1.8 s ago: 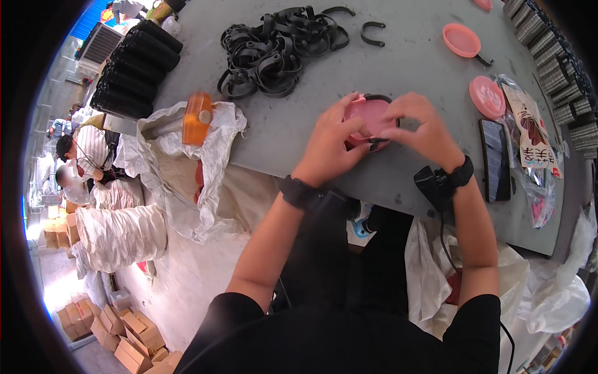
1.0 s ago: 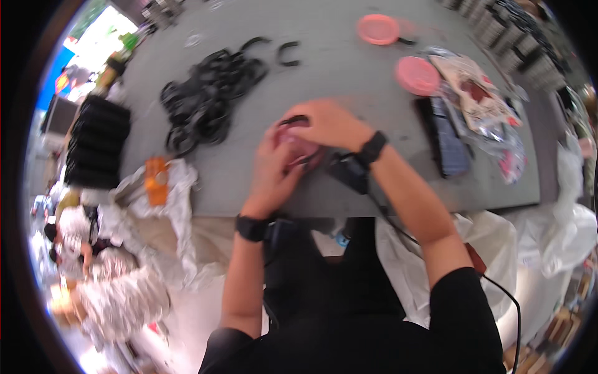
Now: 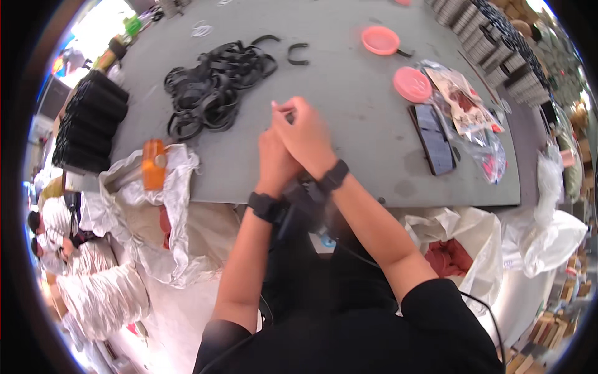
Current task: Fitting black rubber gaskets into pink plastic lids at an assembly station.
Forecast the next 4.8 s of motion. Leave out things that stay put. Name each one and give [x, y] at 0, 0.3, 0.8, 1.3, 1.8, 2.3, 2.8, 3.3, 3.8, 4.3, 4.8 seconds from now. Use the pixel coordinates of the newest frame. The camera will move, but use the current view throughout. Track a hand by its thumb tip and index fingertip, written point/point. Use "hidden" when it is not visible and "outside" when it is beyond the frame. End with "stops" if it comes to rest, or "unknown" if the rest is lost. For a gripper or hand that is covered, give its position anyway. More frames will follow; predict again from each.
pink plastic lid with black strap: [291, 126] [312, 135] [306, 138] [153, 243] hidden hidden hidden hidden hidden hidden hidden
green and blue candy packet: hidden hidden hidden hidden hidden hidden [271, 291] [273, 290] [276, 290] [266, 294] [254, 298]
left hand: [313, 142]/[297, 118] [316, 159]/[291, 116] [320, 164]/[283, 124] [154, 240]/[128, 244] [276, 307]/[270, 290] [272, 305]/[274, 300] [257, 293]/[260, 290] [264, 300]/[260, 295] [270, 296]/[269, 291] [268, 304]/[266, 302] [238, 295]/[233, 296]
right hand: [269, 119]/[281, 116] [312, 108]/[314, 91] [331, 108]/[325, 104] [327, 104]/[324, 101] [328, 107]/[324, 104] [325, 106]/[320, 102] [329, 105]/[324, 100] stops

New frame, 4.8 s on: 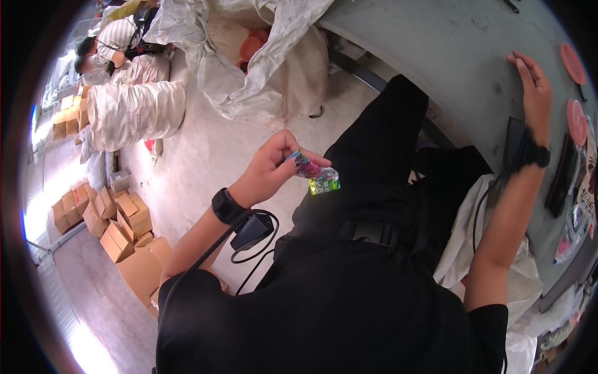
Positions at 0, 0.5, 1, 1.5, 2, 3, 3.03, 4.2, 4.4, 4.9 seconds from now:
green and blue candy packet: [316, 173] [304, 143] [436, 99] [476, 106] [476, 143] [486, 151] [486, 152] [532, 124] [505, 140] [497, 128]
left hand: [299, 158]/[293, 156] [271, 114]/[278, 110] [435, 52]/[445, 40] [484, 61]/[485, 60] [494, 95]/[499, 90] [487, 113]/[495, 109] [488, 113]/[496, 109] [541, 121]/[541, 108] [535, 111]/[532, 103] [512, 106]/[509, 111]
right hand: [519, 60]/[513, 52] [519, 57]/[513, 49] [451, 66]/[451, 46] [506, 71]/[500, 66] [514, 95]/[507, 110] [509, 107]/[507, 125] [510, 107]/[507, 125] [546, 128]/[548, 128] [546, 127]/[539, 127] [524, 122]/[520, 122]

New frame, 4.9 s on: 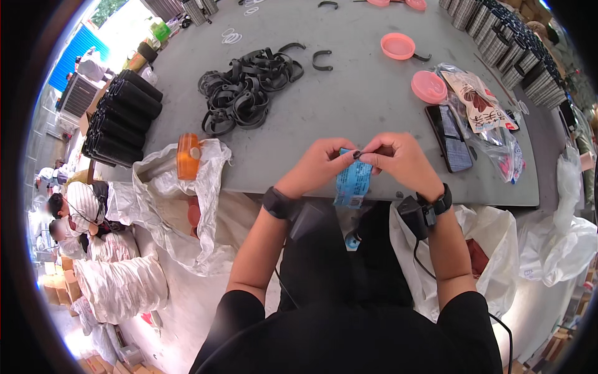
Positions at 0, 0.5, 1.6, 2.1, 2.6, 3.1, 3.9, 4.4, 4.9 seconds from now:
green and blue candy packet: [353, 178] [352, 185] [368, 183] [356, 185] [334, 197] [347, 195] [341, 209] [344, 198] [353, 200]
left hand: [353, 154]/[358, 156] [353, 155]/[360, 158] [360, 168]/[363, 162] [353, 171]/[354, 164] [341, 165]/[346, 142] [354, 165]/[354, 164] [349, 170]/[356, 172] [349, 159]/[352, 166] [352, 177]/[354, 169]
right hand: [364, 156]/[366, 157] [359, 160]/[362, 154] [369, 157]/[372, 166] [368, 161]/[369, 171] [356, 169]/[346, 156] [361, 167]/[364, 166] [356, 176]/[359, 169] [361, 172]/[363, 165] [365, 176]/[374, 175]

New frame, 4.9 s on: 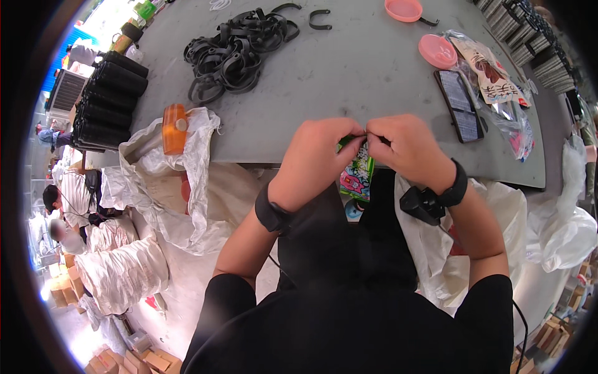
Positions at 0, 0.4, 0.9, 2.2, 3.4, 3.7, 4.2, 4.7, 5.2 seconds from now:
green and blue candy packet: [358, 168] [350, 177] [346, 127] [343, 103] [377, 158] [381, 162] [373, 137] [353, 90] [380, 110]
left hand: [357, 142]/[358, 133] [362, 138]/[360, 132] [334, 95]/[332, 90] [379, 120]/[377, 114] [375, 139]/[377, 129] [381, 143]/[386, 138] [347, 107]/[347, 102] [338, 94]/[337, 84] [377, 144]/[377, 131]
right hand: [371, 141]/[381, 141] [370, 123]/[380, 140] [376, 129]/[374, 109] [402, 110]/[399, 107] [391, 136]/[395, 133] [391, 133]/[394, 137] [418, 100]/[412, 103] [393, 102]/[396, 96] [391, 122]/[384, 129]

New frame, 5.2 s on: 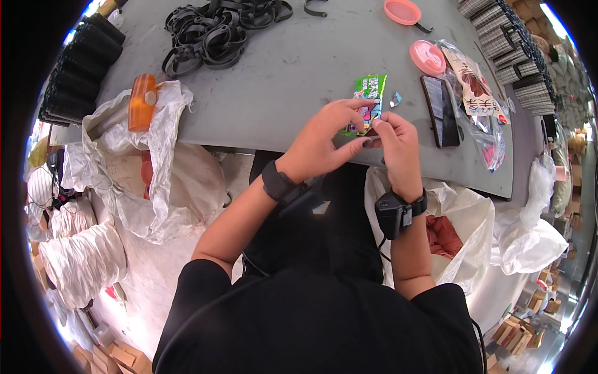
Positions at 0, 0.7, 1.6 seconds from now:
green and blue candy packet: [366, 105] [359, 103] [344, 90]
left hand: [359, 139]/[361, 126] [357, 136]/[352, 129] [348, 125]/[340, 121]
right hand: [375, 118]/[366, 124] [366, 135]/[366, 135] [355, 117]/[356, 112]

